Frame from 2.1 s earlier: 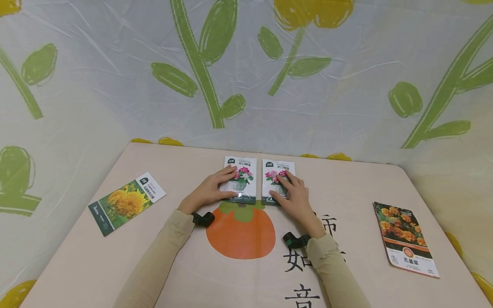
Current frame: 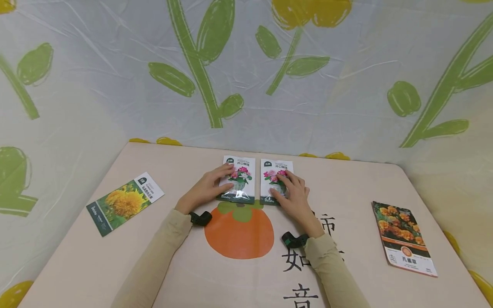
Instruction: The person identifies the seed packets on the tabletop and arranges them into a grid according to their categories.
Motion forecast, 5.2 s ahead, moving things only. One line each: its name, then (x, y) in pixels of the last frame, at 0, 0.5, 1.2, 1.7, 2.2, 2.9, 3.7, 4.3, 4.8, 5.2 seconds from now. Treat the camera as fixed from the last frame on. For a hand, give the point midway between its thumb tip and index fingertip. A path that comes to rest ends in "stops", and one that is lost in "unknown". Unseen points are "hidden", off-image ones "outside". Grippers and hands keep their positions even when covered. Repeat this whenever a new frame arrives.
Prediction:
yellow sunflower seed packet: (126, 204) (126, 204) (126, 204) (126, 204) (125, 205) (126, 205) (128, 209) (132, 213) (139, 219) (147, 224)
left hand: (241, 179) (224, 174) (154, 191) (140, 202) (139, 209) (142, 208) (146, 213) (152, 214) (161, 220) (166, 224)
right hand: (282, 184) (288, 178) (342, 171) (399, 203) (404, 225) (402, 228) stops

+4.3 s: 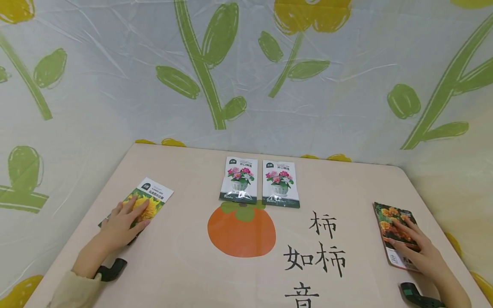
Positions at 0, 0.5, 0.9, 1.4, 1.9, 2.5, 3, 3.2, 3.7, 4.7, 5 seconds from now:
yellow sunflower seed packet: (138, 210) (145, 217) (152, 222) (159, 225) (163, 227) (166, 229) stops
left hand: (157, 212) (166, 218) (171, 222) (179, 226) (183, 227) (187, 229) (187, 232) stops

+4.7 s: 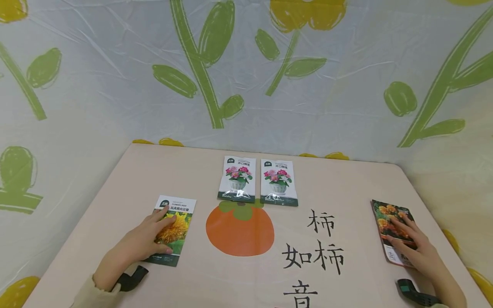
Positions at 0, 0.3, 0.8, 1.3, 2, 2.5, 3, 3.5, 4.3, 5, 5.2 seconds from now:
yellow sunflower seed packet: (166, 229) (166, 229) (169, 229) (172, 230) (175, 231) (179, 232) (181, 233) (184, 234) (188, 236) (193, 237) (194, 238)
left hand: (184, 235) (185, 235) (188, 236) (191, 236) (194, 237) (197, 238) (199, 239) unknown

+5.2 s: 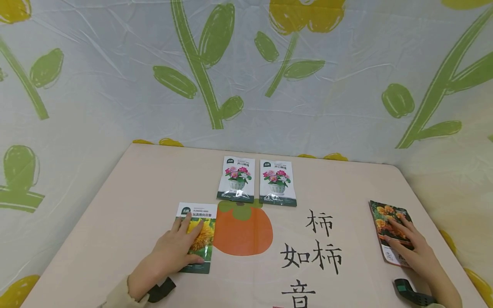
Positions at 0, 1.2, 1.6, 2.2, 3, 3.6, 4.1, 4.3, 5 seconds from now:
yellow sunflower seed packet: (193, 237) (203, 239) (207, 240) (212, 241) (218, 242) (222, 242) (228, 242) stops
left hand: (212, 243) (221, 246) (225, 247) (230, 248) (237, 248) (241, 248) (246, 249) stops

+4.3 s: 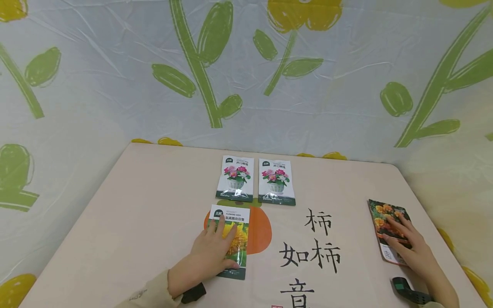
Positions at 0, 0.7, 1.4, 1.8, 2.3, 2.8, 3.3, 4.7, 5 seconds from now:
orange marigold seed packet: (399, 236) (399, 236) (399, 236) (400, 236) (400, 236) (398, 237) (396, 237) (385, 243) (382, 244)
right hand: (396, 225) (395, 225) (395, 225) (395, 226) (395, 226) (394, 228) (393, 228) (383, 236) (380, 237)

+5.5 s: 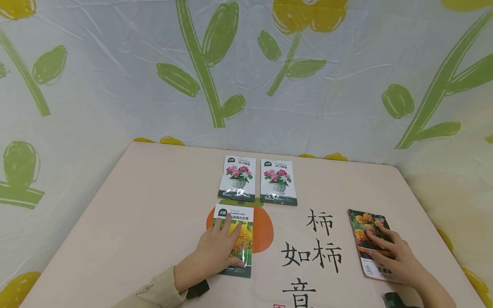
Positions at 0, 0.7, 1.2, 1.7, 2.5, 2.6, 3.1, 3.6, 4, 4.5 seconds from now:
orange marigold seed packet: (376, 246) (370, 248) (366, 248) (365, 249) (358, 250) (357, 250) (355, 250) (354, 251) (351, 250) hidden
right hand: (374, 239) (368, 242) (363, 244) (362, 244) (355, 247) (355, 247) (353, 247) stops

